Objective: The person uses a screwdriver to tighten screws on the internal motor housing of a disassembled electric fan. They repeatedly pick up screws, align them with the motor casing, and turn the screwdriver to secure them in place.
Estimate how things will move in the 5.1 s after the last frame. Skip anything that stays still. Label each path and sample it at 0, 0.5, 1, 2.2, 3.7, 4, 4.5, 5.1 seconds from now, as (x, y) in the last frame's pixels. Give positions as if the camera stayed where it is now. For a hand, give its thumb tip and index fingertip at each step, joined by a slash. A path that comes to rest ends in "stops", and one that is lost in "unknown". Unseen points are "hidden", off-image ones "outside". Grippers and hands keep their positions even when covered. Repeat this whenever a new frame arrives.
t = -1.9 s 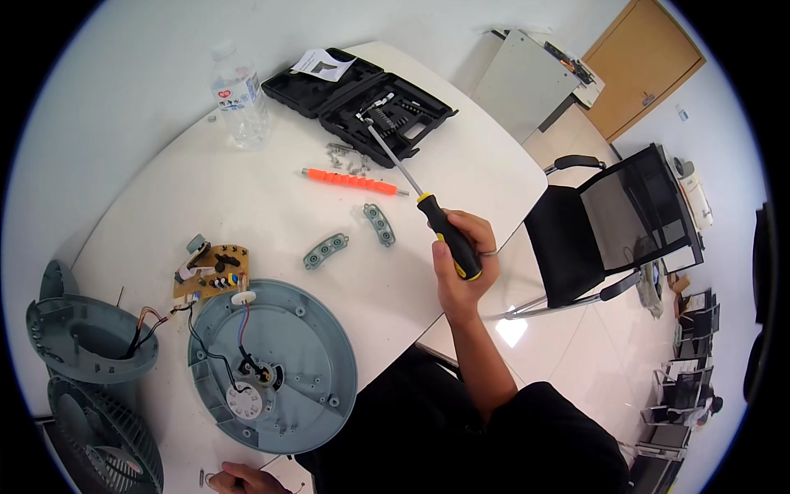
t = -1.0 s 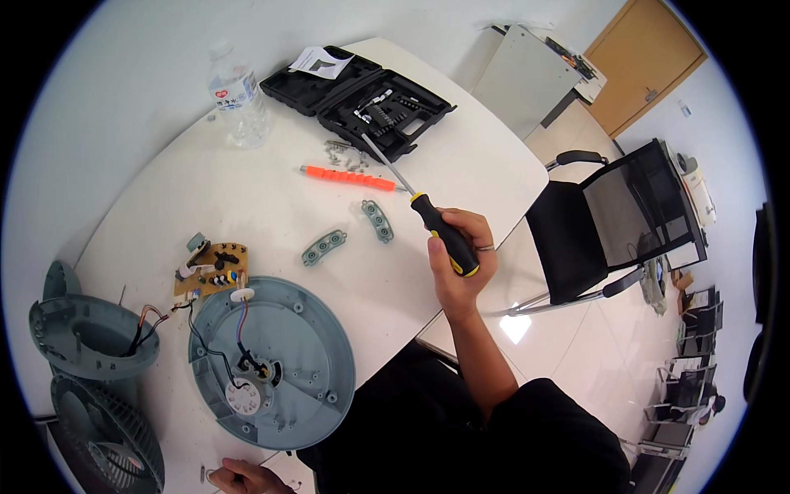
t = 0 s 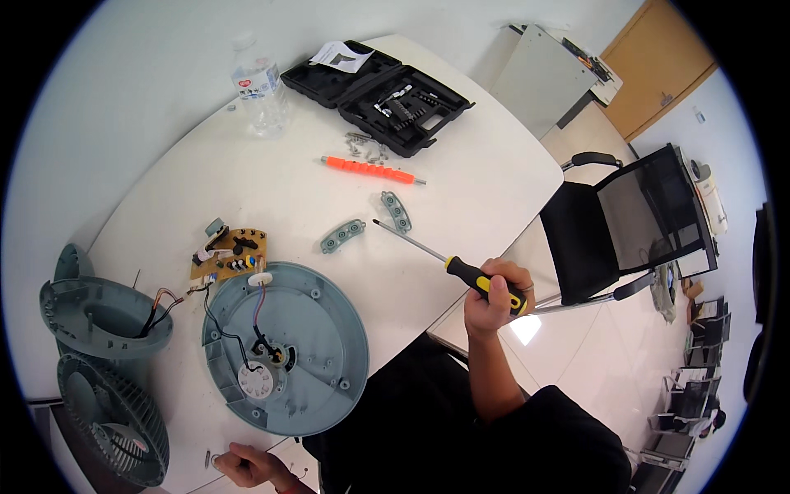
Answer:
black and yellow screwdriver: (452, 264) (437, 267) (434, 266) (429, 362) (402, 429) (403, 442) (389, 401) (448, 305)
left hand: (225, 443)/(244, 459) (230, 441)/(248, 456) (232, 439)/(251, 456) (279, 422)/(249, 428) (301, 481)/(272, 471) (306, 469)/(280, 462) (312, 447)/(278, 428) (280, 390)/(272, 387)
right hand: (498, 280)/(493, 271) (482, 283)/(476, 273) (477, 276)/(472, 268) (524, 318)/(490, 337) (496, 386)/(461, 391) (502, 428)/(467, 417) (465, 352)/(441, 362) (522, 294)/(496, 300)

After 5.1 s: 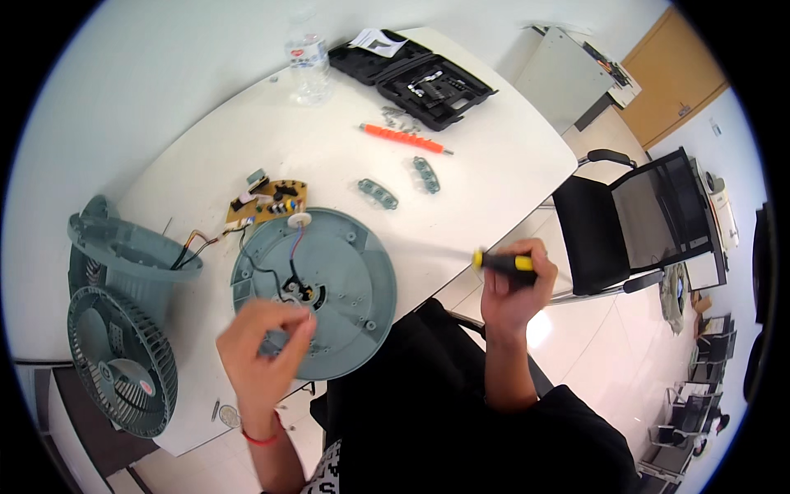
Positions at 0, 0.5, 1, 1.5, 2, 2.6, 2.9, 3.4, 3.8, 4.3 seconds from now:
black and yellow screwdriver: (470, 256) (457, 155) (437, 150) (447, 164) (467, 173) (483, 187) (488, 194) (478, 232) (464, 246) (444, 298)
small silver screw: hidden hidden hidden (380, 117) (400, 130) (405, 135) (393, 137) (353, 172) (321, 206) (275, 261)
left hand: (307, 323)/(302, 315) (370, 161)/(368, 153) (332, 150)/(334, 142) (356, 136)/(352, 124) (385, 147)/(378, 149) (400, 135)/(404, 125) (385, 130)/(392, 124) (329, 185)/(345, 166) (318, 208)/(330, 191) (254, 269)/(276, 249)
right hand: (537, 249)/(514, 253) (469, 171)/(474, 164) (445, 165)/(452, 155) (476, 182)/(476, 175) (499, 189)/(493, 182) (529, 205)/(516, 197) (542, 217)/(527, 206) (554, 259)/(530, 246) (547, 267)/(525, 253) (537, 318)/(511, 301)

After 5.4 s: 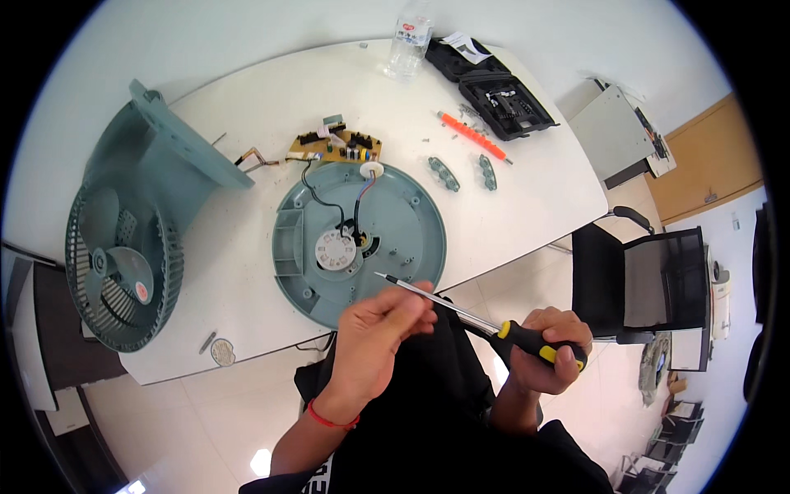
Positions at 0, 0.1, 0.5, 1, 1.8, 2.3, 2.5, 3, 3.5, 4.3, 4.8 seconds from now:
black and yellow screwdriver: (489, 327) (488, 327) (460, 326) (432, 314) (407, 306) (410, 293) (412, 290) (448, 283) (469, 296) (471, 308) (530, 278)
small silver screw: (380, 274) (378, 278) (353, 277) (338, 274) (324, 278) (326, 281) (327, 281) (353, 264) (364, 272) (360, 282) (347, 291)
left hand: (410, 303)/(425, 290) (431, 327)/(435, 302) (439, 332)/(425, 285) (421, 328)/(403, 276) (418, 326)/(394, 268) (426, 317)/(393, 260) (425, 316)/(392, 258) (352, 289)/(341, 267) (361, 285)/(356, 271) (360, 287)/(354, 280) (353, 293)/(352, 296)
right hand: (566, 357)/(549, 333) (564, 355)/(549, 330) (532, 365)/(527, 335) (498, 349)/(498, 321) (464, 328)/(481, 300) (469, 295)/(482, 273) (475, 289)/(487, 265) (530, 289)/(525, 263) (563, 314)/(550, 285) (565, 332)/(551, 296) (601, 307)/(582, 287)

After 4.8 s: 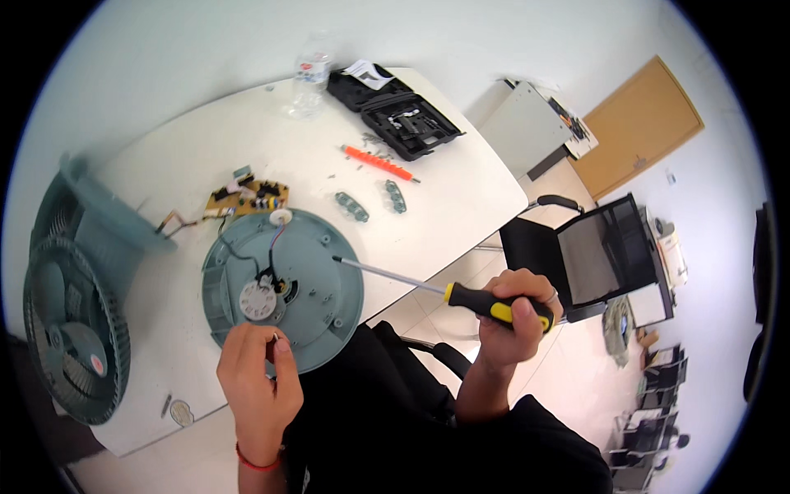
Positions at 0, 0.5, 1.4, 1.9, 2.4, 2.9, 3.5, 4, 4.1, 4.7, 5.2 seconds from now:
black and yellow screwdriver: (444, 291) (478, 244) (510, 266) (509, 266) (506, 267) (500, 266) (496, 279) (479, 285) (477, 284) (466, 294) (464, 306)
wide-headed silver screw: hidden hidden hidden hidden hidden hidden (367, 262) (332, 295) (330, 296) (316, 323) (321, 351)
left hand: (281, 338)/(280, 341) (342, 174)/(331, 174) (369, 146)/(368, 146) (364, 146)/(366, 145) (360, 146)/(363, 145) (373, 140)/(369, 138) (361, 256)/(360, 262) (318, 283)/(335, 302) (314, 285)/(332, 304) (298, 304)/(317, 312) (308, 337)/(314, 360)
right hand: (522, 303)/(500, 288) (511, 271)/(496, 257) (529, 291)/(525, 277) (528, 291)/(523, 277) (525, 291)/(519, 277) (521, 290)/(513, 278) (578, 268)/(553, 267) (575, 267)/(545, 269) (577, 266)/(544, 267) (566, 268)/(533, 272) (564, 269)/(527, 277)

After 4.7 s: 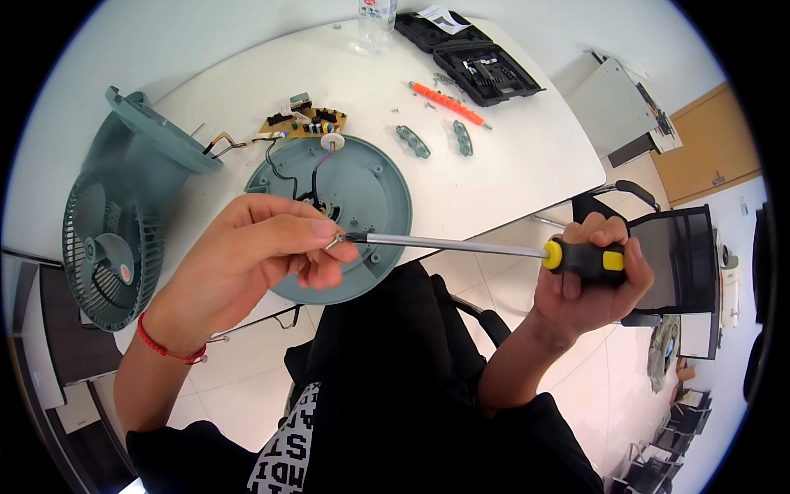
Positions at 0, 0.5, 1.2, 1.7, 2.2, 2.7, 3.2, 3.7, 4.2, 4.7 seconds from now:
black and yellow screwdriver: (520, 251) (516, 265) (468, 199) (394, 178) (317, 180) (310, 210) (309, 229) (298, 224) (299, 237) (291, 219)
wide-headed silver screw: (333, 242) (335, 277) (300, 270) (293, 262) (303, 236) (307, 235) (304, 232) (302, 230) (304, 231) hidden
left hand: (315, 217)/(339, 231) (321, 256)/(326, 285) (292, 261)/(301, 272) (288, 262)/(298, 267) (291, 238)/(293, 230) (295, 238)/(301, 228) (290, 232)/(293, 212) (287, 228)/(286, 207) (291, 233)/(286, 215) (289, 214)/(280, 205)
right hand: (637, 249)/(599, 241) (635, 248)/(592, 244) (600, 124)/(544, 134) (495, 47)/(442, 78) (292, 59)/(316, 91) (244, 125)/(289, 104) (250, 177)/(287, 127) (224, 167)/(256, 112) (228, 200)/(256, 123) (205, 202)/(245, 110)

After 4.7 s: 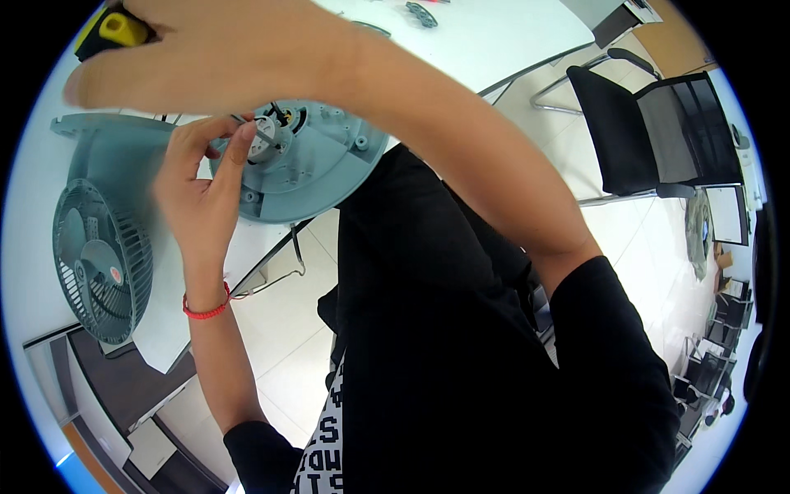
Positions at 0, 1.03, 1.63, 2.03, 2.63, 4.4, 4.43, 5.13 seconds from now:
black and yellow screwdriver: (235, 119) (213, 106) (224, 100) (217, 109) (225, 97) (234, 110) (232, 112) (251, 90)
wide-headed silver screw: hidden hidden hidden hidden hidden (223, 189) (222, 190) (241, 179)
left hand: (249, 134)/(238, 130) (254, 129)/(245, 121) (256, 122)/(240, 113) (258, 120)/(239, 112) (237, 126)/(232, 115) (245, 199)/(226, 168) stops
right hand: (91, 87)/(136, 18) (133, 116)/(71, 83) unknown

